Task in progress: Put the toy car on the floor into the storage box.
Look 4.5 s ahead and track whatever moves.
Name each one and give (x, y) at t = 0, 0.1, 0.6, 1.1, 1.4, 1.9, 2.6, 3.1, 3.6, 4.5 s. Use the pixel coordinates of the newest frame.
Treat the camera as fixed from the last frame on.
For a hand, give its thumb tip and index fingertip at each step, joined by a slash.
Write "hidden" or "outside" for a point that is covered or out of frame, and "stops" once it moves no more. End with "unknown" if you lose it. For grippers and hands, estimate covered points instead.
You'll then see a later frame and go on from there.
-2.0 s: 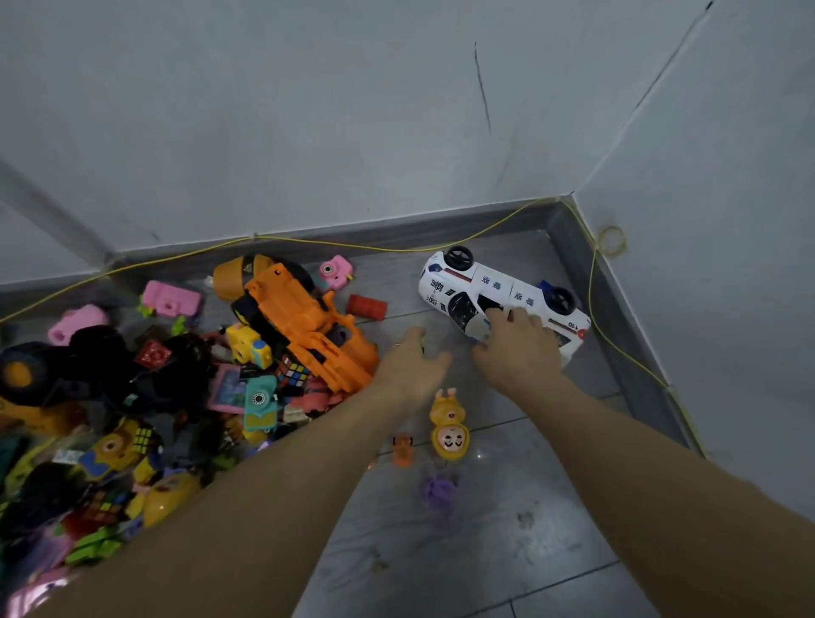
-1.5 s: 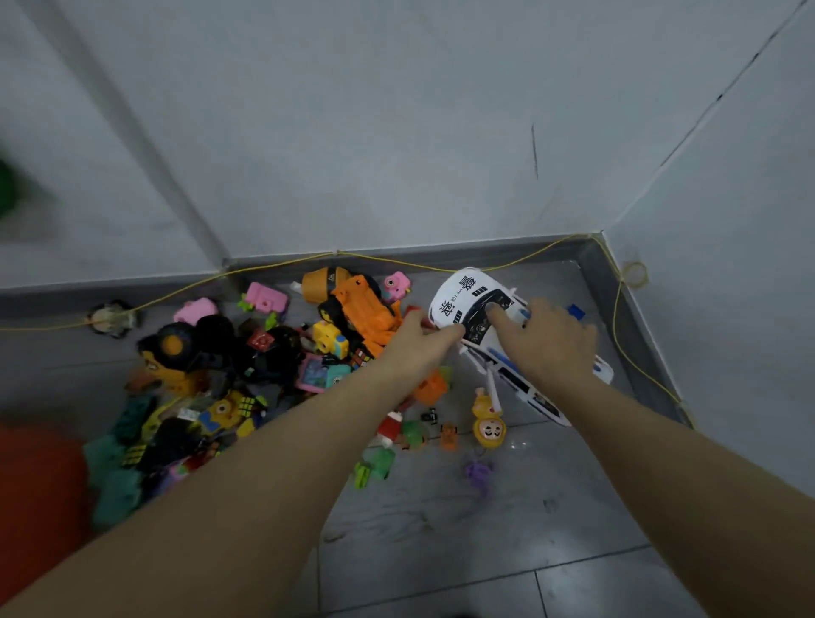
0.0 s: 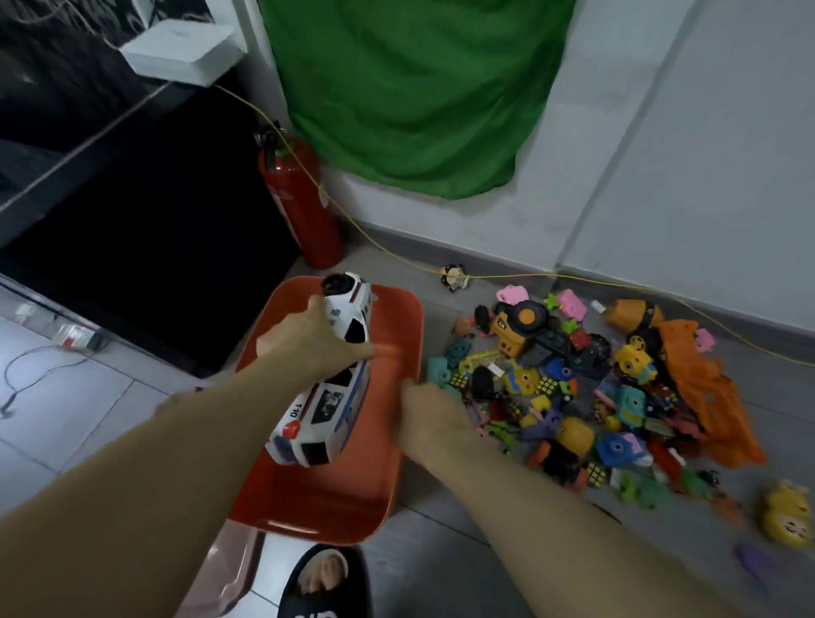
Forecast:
white toy police car: (326, 376) (345, 391) (404, 397) (401, 391) stops
yellow and black toy truck: (537, 336) (537, 336) (537, 336) (537, 336) (540, 327) (546, 326) (355, 299) (342, 364) (343, 391) (331, 406)
large orange toy loader: (700, 389) (700, 389) (700, 389) (700, 389) (700, 389) (700, 389) hidden hidden hidden (696, 361)
left hand: (377, 345)/(323, 303) (388, 364)/(336, 329) (431, 381)/(392, 354) (416, 306)/(402, 302) (532, 317)/(528, 303) (526, 312)/(508, 312) (360, 290)/(329, 283) (327, 379)/(311, 338) (313, 381)/(322, 357) (629, 350)/(608, 332)
right hand: (401, 410)/(407, 399) (419, 406)/(416, 399) (430, 391)/(434, 398) (485, 340)/(493, 317) (531, 359)/(537, 341) (549, 323)/(556, 322) (371, 280)/(369, 314) (359, 349)/(335, 379) (350, 353)/(338, 383) (651, 359)/(663, 347)

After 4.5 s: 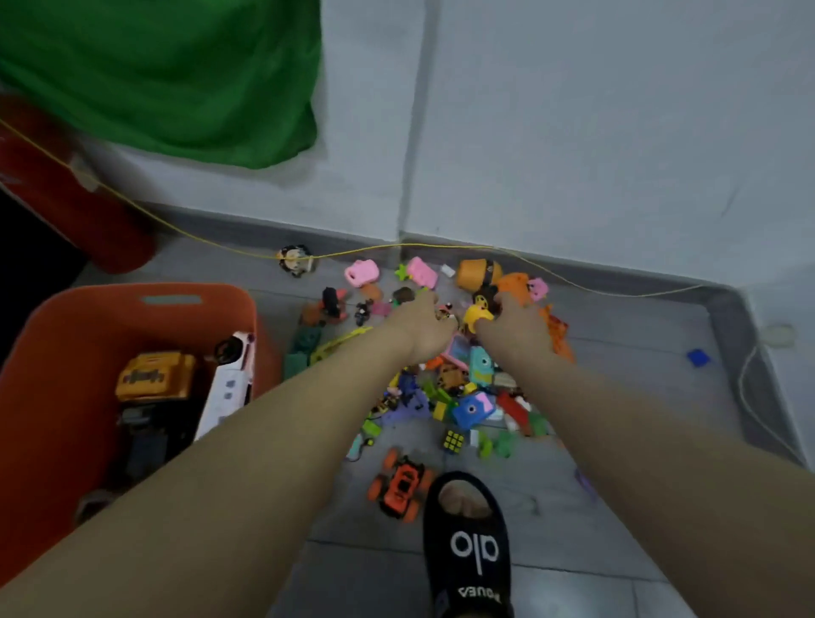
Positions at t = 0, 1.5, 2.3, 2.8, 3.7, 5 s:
large orange toy loader: (528, 312) (64, 412) (137, 452) (159, 450) (168, 436) (25, 427)
left hand: (453, 318)/(438, 300) outside (83, 414)/(61, 403) (122, 398)/(106, 380) (122, 565)/(110, 449) outside
right hand: (481, 320)/(493, 306) (107, 357)/(53, 400) (210, 371)/(180, 395) (170, 359)/(188, 371) (171, 346)/(193, 374) outside/(25, 371)

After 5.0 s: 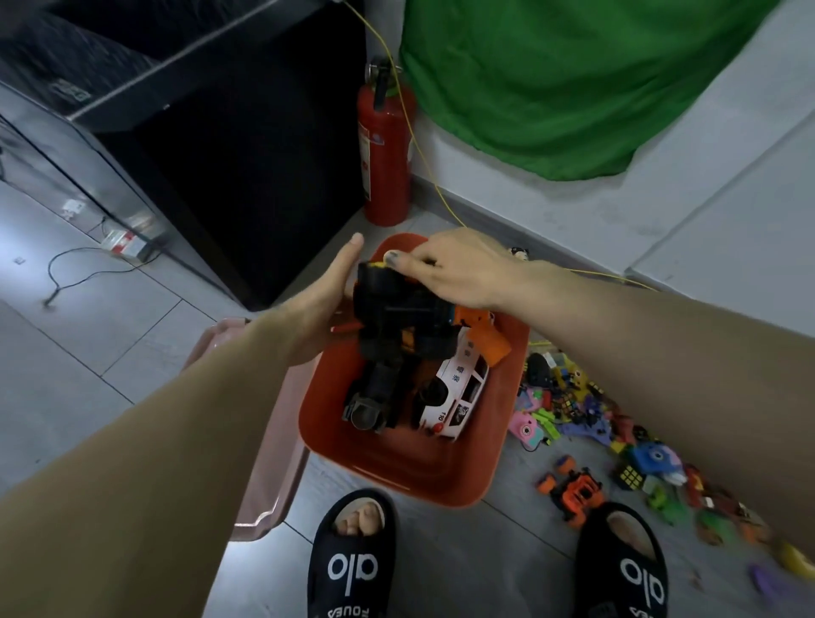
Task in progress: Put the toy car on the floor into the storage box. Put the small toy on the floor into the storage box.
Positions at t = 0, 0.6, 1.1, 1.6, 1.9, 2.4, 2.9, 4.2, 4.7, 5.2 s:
large orange toy loader: (414, 321) (410, 390) (406, 383) (408, 390) (409, 393) (414, 404) (407, 406) (410, 391) stops
left hand: (369, 239)/(395, 303) (406, 354)/(393, 377) (394, 375)/(373, 395) (389, 387)/(381, 395) (394, 387)/(388, 396) (403, 378)/(395, 400) (391, 366)/(365, 392) (404, 412)/(389, 337) (607, 538)/(602, 514) outside
right hand: (387, 251)/(433, 284) (401, 322)/(413, 334) (432, 333)/(433, 326) (436, 325)/(436, 361) (437, 324)/(436, 354) (426, 323)/(432, 357) (428, 324)/(430, 348) (475, 333)/(477, 333) (644, 489)/(660, 506) (530, 578)/(528, 555)

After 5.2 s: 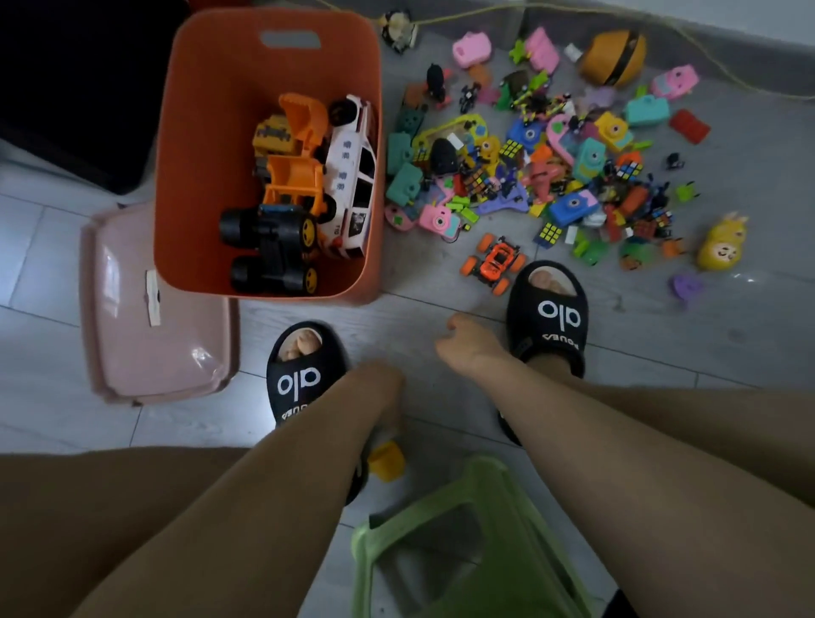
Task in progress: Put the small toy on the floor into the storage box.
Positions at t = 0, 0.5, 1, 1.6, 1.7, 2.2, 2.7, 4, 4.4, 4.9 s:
small orange monster truck: (494, 262) (494, 262) (473, 264) (482, 280) (478, 281) (490, 207) (501, 225) (498, 220) (494, 223) (475, 201)
small yellow plastic cup: (387, 460) (395, 467) (458, 295) (460, 252) (460, 245) (462, 213) (479, 206) (483, 309) stops
blue and pink toy camera: (573, 206) (573, 206) (573, 206) (573, 206) (573, 206) (573, 206) (573, 206) (534, 239) (533, 244) (527, 228)
left hand: (398, 424)/(386, 404) (399, 437)/(387, 407) (461, 304)/(441, 289) (465, 206)/(450, 215) (464, 206)/(449, 211) (471, 199)/(432, 184) (496, 236)/(454, 190) (530, 209)/(492, 191) (517, 211)/(485, 200) (493, 178)/(470, 183)
right hand: (445, 341)/(449, 327) (434, 326)/(443, 309) (475, 241)/(479, 223) (478, 225)/(488, 244) (477, 236)/(495, 248) (515, 160)/(522, 161) (511, 151)/(530, 132) (545, 180)/(546, 183) (551, 186)/(551, 198) (507, 218)/(545, 199)

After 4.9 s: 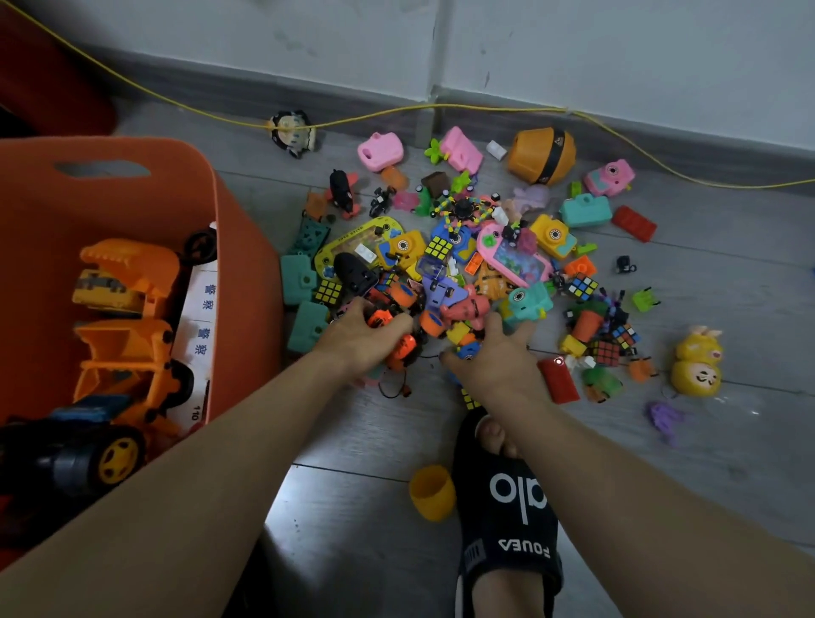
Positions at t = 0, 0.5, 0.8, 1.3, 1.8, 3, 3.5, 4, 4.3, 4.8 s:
small orange monster truck: (401, 325) (411, 288) (363, 224) (90, 295) hidden (47, 274) stops
small yellow plastic cup: (433, 492) (433, 492) (433, 492) (433, 492) (433, 492) (396, 494) (423, 417) (447, 350) (451, 347) (455, 344)
blue and pink toy camera: (470, 349) (461, 338) (463, 329) (155, 192) (120, 387) stops
pink handheld water game: (339, 340) (339, 340) (339, 340) (339, 340) (339, 340) (339, 340) (366, 340) (383, 347) (391, 348) (379, 359)
teal toy camera: (307, 327) (307, 327) (307, 327) (307, 327) (307, 327) (307, 327) (319, 328) (339, 327) (352, 321) (349, 326)
pink toy camera: hidden (379, 347) (324, 302) hidden hidden (70, 371) stops
left hand: (413, 316)/(388, 314) (403, 276)/(385, 281) (335, 198)/(323, 218) outside outside (355, 402)/(322, 333) (380, 383)/(337, 325) (384, 390)/(352, 324) (399, 392)/(371, 316) (395, 379)/(370, 338)
right hand: (441, 350)/(486, 319) (428, 345)/(468, 324) (398, 324)/(449, 296) outside/(63, 163) (73, 223)/(104, 214) (402, 480)/(397, 444) (402, 414)/(403, 371) (436, 367)/(442, 319) (446, 366)/(446, 320) (444, 361)/(448, 323)

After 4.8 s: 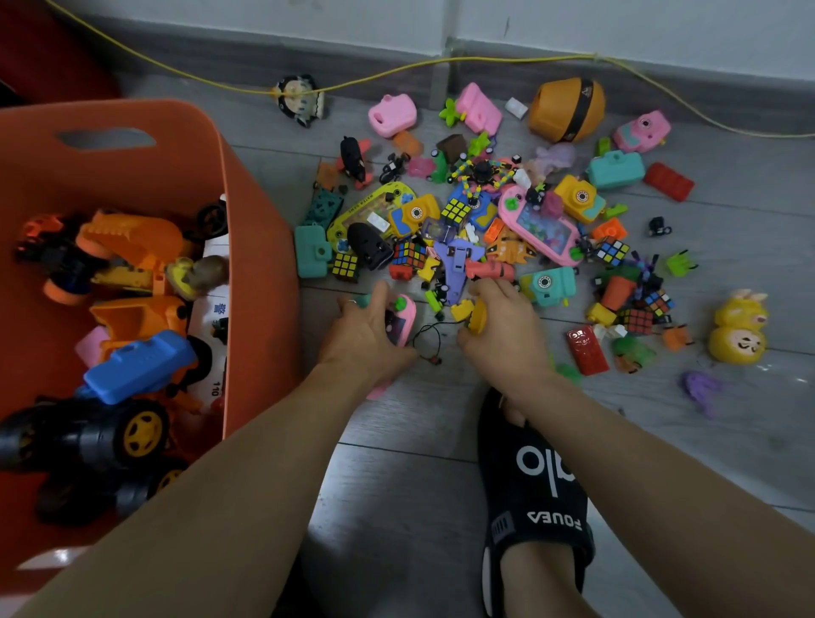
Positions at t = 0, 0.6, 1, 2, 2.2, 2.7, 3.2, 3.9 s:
small yellow plastic cup: (476, 316) (472, 301) (468, 290) (117, 516) hidden hidden hidden hidden
pink handheld water game: (397, 334) (384, 322) (387, 302) (118, 355) (52, 368) (52, 368) (52, 368) hidden
teal toy camera: (365, 301) (374, 299) hidden hidden (66, 304) (66, 304) (66, 304) hidden
yellow bunny toy: (739, 327) (739, 327) (739, 327) (739, 327) (739, 327) (739, 327) (739, 327) (757, 356)
left hand: (415, 353)/(388, 311) (398, 316)/(378, 295) (402, 284)/(374, 263) (4, 303)/outside (97, 252)/(82, 210) (397, 330)/(394, 252) (447, 386)/(417, 309) (456, 326)/(458, 301)
right hand: (465, 334)/(468, 294) (451, 329)/(449, 301) (440, 320)/(449, 300) outside/(75, 357) (166, 236)/(214, 258) (513, 327)/(530, 263) (542, 319)/(588, 291) (667, 355)/(685, 339)

